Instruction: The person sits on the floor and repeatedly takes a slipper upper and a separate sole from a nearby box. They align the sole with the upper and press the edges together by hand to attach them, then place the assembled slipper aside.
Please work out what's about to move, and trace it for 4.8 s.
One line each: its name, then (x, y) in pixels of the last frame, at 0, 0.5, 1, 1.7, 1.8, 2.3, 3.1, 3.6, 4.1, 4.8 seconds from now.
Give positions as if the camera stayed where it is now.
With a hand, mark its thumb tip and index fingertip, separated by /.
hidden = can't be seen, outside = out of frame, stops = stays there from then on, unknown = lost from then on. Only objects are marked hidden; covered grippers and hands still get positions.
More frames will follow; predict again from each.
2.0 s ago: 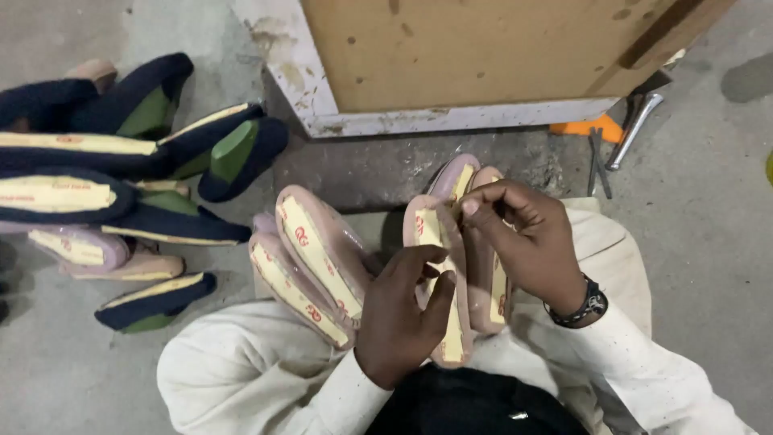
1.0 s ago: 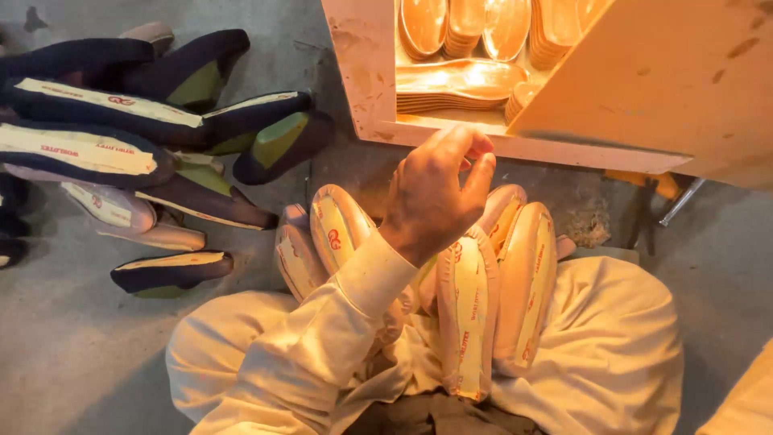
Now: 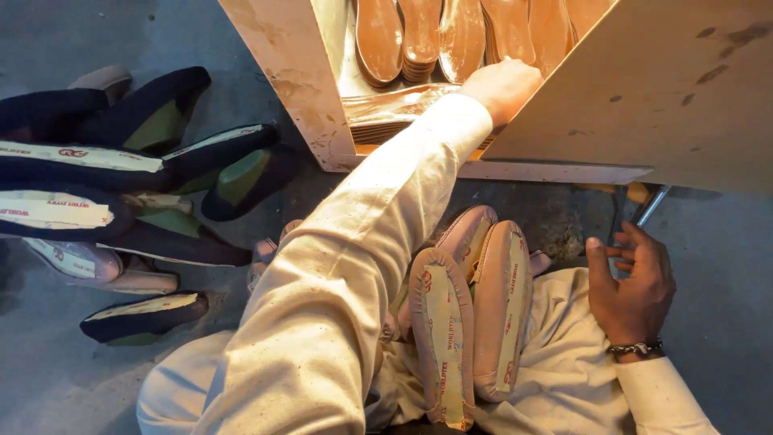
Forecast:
brown rubber sole: (550, 36) (522, 68) (451, 191) (405, 232) (394, 231) (391, 244) (363, 253) hidden hidden (418, 211)
brown rubber sole: hidden hidden hidden (501, 194) (495, 203) (473, 198) (486, 280) (548, 53) hidden hidden
left hand: (540, 107)/(530, 110) (501, 82)/(523, 48) (422, 229)/(442, 179) (381, 252)/(397, 228) (377, 246)/(385, 222) (381, 263)/(371, 220) (442, 274)/(482, 220) (532, 105)/(527, 57) (543, 98)/(549, 78) (409, 229)/(397, 207)
right hand: (595, 242)/(626, 224) (595, 243)/(625, 228) (697, 202)/(729, 171) (517, 207)/(528, 187) (508, 215)/(513, 199) (492, 210)/(497, 204) (525, 240)/(511, 226) (599, 284)/(627, 263) (589, 271)/(616, 251) (768, 199)/outside

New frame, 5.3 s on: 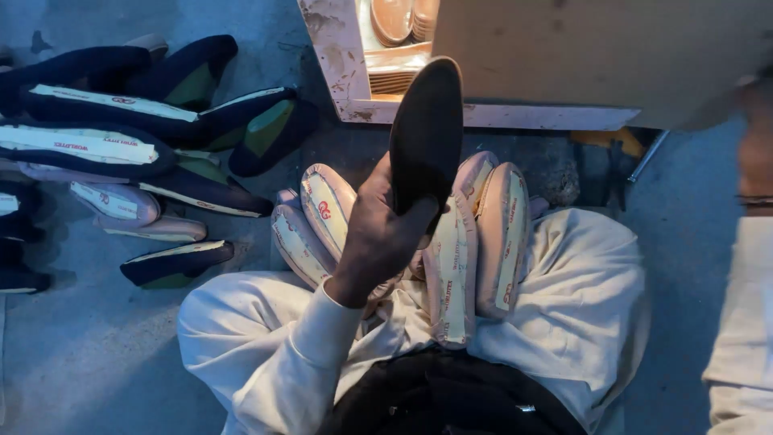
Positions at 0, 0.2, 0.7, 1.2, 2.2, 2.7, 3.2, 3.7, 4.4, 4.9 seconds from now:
tan board box lid: (549, 59) (515, 58) stops
brown rubber sole: (425, 151) (457, 186) (529, 255) (500, 290) (388, 348) (308, 361) (278, 374) (275, 392) (276, 395) (272, 413)
pink slipper upper: (338, 224) (338, 224) (354, 240) (364, 236) (284, 341) (245, 342) (234, 365) (245, 379) (263, 376) (260, 397)
left hand: (430, 200)/(434, 179) (465, 208)/(470, 188) (395, 204)/(340, 183) (397, 230)/(321, 180) (278, 319)/(254, 316) (153, 354)/(179, 294) (129, 391)/(183, 323) (143, 399)/(195, 325) (191, 369)/(205, 330) (199, 389)/(190, 356)

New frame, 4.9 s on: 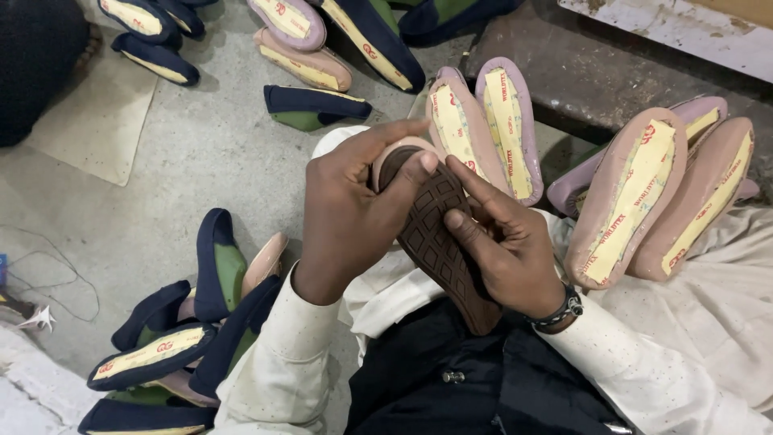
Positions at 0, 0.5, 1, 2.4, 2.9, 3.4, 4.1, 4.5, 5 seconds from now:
brown rubber sole: (440, 236) (442, 210) (443, 239) (416, 246) (423, 251) (437, 252) (431, 264) (399, 233) (400, 223)
pink slipper upper: (425, 220) (394, 203) (412, 232) (411, 219) (419, 226) (431, 231) (437, 262) (410, 232) (408, 219)
left hand: (430, 154)/(423, 123) (330, 248)/(303, 239) (405, 323)/(378, 257) (437, 288)/(389, 190) (438, 265)/(406, 176) (413, 227)/(419, 173) (425, 219)/(436, 191) (397, 220)/(405, 191) (439, 233)/(407, 185)
right hand: (450, 217)/(454, 161) (487, 196)/(503, 143) (468, 194)/(477, 149) (437, 226)/(447, 193) (449, 244)/(458, 239) (455, 230)/(475, 224) (436, 185)/(432, 152) (441, 214)/(423, 184) (437, 280)/(444, 208)

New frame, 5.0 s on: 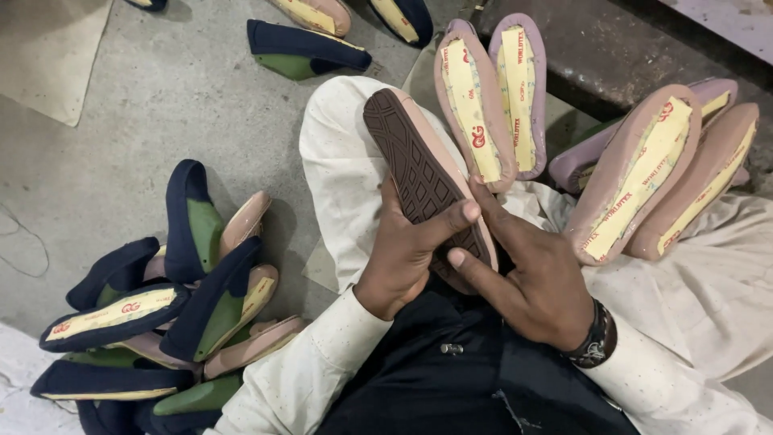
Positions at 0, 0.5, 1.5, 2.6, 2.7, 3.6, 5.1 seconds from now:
brown rubber sole: (423, 191) (414, 191) (426, 206) (471, 221) (474, 220) (512, 170) (526, 215)
pink slipper upper: (432, 187) (423, 187) (435, 198) (478, 215) (482, 214) (520, 170) (524, 210)
left hand: (473, 205)/(430, 149) (442, 196)/(404, 150) (403, 185)/(390, 130) (468, 174)/(470, 152) (469, 158)/(473, 161) (463, 29)/(453, 122) (534, 186)/(542, 147)
right hand: (458, 255)/(473, 178) (450, 229)/(459, 190) (493, 272)/(492, 219) (467, 196)/(486, 172) (471, 189)/(485, 162) (504, 274)/(529, 149) (573, 150)/(545, 137)

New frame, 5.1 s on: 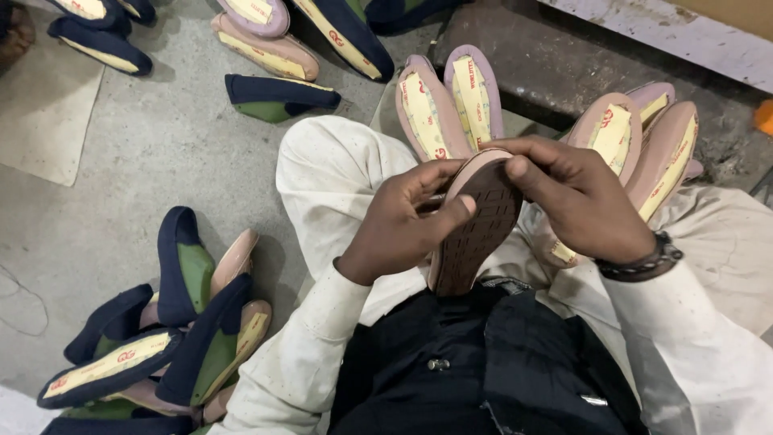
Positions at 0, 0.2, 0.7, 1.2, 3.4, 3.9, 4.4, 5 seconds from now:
tan board box lid: (731, 14) (731, 14) (731, 14) hidden hidden hidden outside outside
brown rubber sole: (476, 224) (472, 220) (414, 223) (152, 142) hidden hidden hidden hidden
brown rubber sole: hidden hidden hidden hidden outside outside (750, 14) outside
pink slipper upper: (473, 219) (469, 215) (412, 217) (171, 146) hidden hidden hidden hidden
pink slipper upper: (594, 169) (594, 169) (594, 169) (594, 169) (594, 169) (594, 169) (594, 169) (597, 190)
left hand: (476, 196)/(482, 160) (482, 180)/(483, 169) (418, 178)/(392, 183) (78, 186)/(106, 192) outside outside (739, 29)/(741, 24) (645, 132)/(604, 127)
right hand: (506, 161)/(484, 151) (505, 156)/(491, 153) (478, 181)/(453, 159) (436, 195)/(435, 177) unknown

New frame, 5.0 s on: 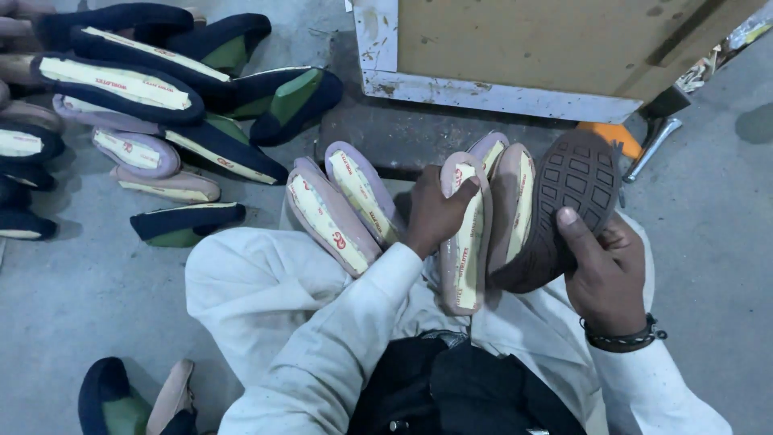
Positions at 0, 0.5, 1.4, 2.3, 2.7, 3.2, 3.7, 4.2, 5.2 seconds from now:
brown rubber sole: (558, 211) (371, 288) (263, 318) (246, 333) (293, 309) (287, 329) (276, 331) (276, 329) (259, 362)
pink slipper upper: (464, 232) (296, 250) (299, 253) (295, 278) (310, 309) (328, 308) (329, 318) (330, 315) (333, 303)
left hand: (474, 180)/(452, 181) (208, 252)/(176, 215) (190, 277)/(194, 238) (176, 295)/(171, 279) (258, 422)/(217, 417) (284, 422)/(244, 360) (282, 420)/(245, 360) (288, 418)/(251, 357) (242, 347)/(220, 291)
right hand: (565, 217)/(556, 188) (367, 261)/(358, 209) (279, 285)/(264, 234) (269, 317)/(247, 260) (327, 238)/(328, 192) (296, 271)/(293, 237) (275, 273)/(270, 245) (268, 268)/(260, 243) (263, 345)/(273, 332)

